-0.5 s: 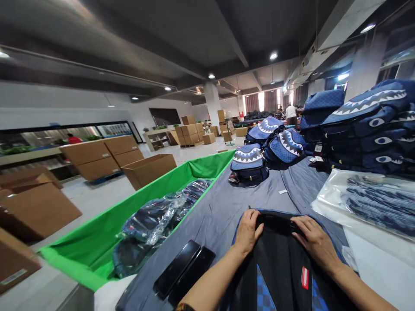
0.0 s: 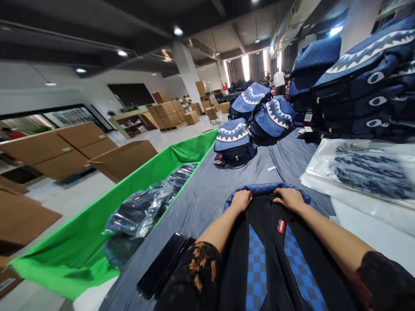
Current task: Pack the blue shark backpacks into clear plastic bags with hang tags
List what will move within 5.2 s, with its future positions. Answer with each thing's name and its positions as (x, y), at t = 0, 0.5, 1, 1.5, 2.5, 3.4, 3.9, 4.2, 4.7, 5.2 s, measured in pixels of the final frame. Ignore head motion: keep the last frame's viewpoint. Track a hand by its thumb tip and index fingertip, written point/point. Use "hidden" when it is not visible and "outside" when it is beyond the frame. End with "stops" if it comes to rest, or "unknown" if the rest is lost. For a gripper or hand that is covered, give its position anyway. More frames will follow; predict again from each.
blue checkered shark backpack: (274, 257) (274, 250) (277, 239) (272, 238) (271, 237) (272, 220) (272, 209) (270, 221) (266, 244) (289, 299)
left hand: (254, 199)/(253, 200) (284, 218)/(273, 202) (288, 224)/(281, 206) (282, 224)/(279, 207) (278, 221)/(278, 202) unknown
right hand: (276, 201)/(276, 197) (283, 190)/(276, 187) (281, 188)/(281, 182) (245, 192)/(246, 191) (245, 192)/(248, 191) unknown

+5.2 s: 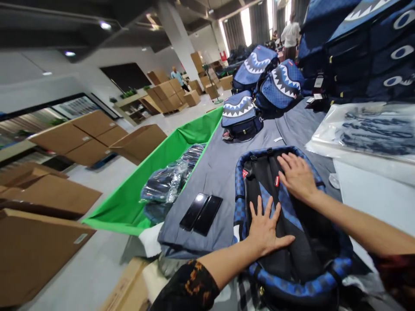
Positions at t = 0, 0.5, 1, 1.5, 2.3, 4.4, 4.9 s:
blue checkered shark backpack: (289, 225) (282, 209) (279, 198) (278, 196) stops
clear plastic bag: (373, 136) (373, 136) (378, 138) (377, 141) (375, 148) (346, 198) (308, 170)
left hand: (295, 241)/(281, 204) (285, 180)/(280, 166) (281, 183)/(278, 167) unknown
right hand: (279, 176)/(275, 165) (291, 178)/(284, 169) (330, 152)/(335, 154) unknown

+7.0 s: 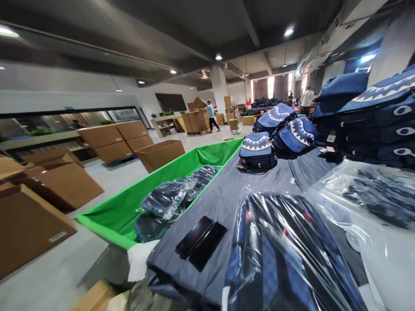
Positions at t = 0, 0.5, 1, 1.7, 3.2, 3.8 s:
clear plastic bag: (285, 255) (289, 237) (286, 239) (286, 239) (278, 240) (293, 228)
left hand: (202, 254)/(198, 248) (239, 271)/(234, 266) outside/(304, 297) outside/(323, 309) outside outside

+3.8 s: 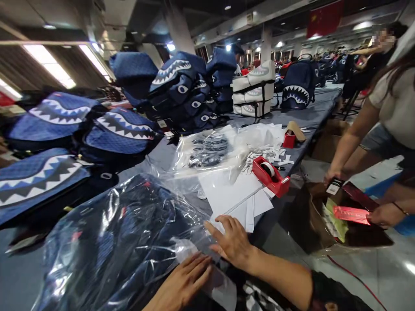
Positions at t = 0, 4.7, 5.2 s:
clear plastic bag: (126, 251) (143, 256) (147, 249)
left hand: (199, 283)/(217, 274) outside outside
right hand: (209, 246)/(205, 229) (215, 204)/(217, 205) (214, 204)/(218, 205)

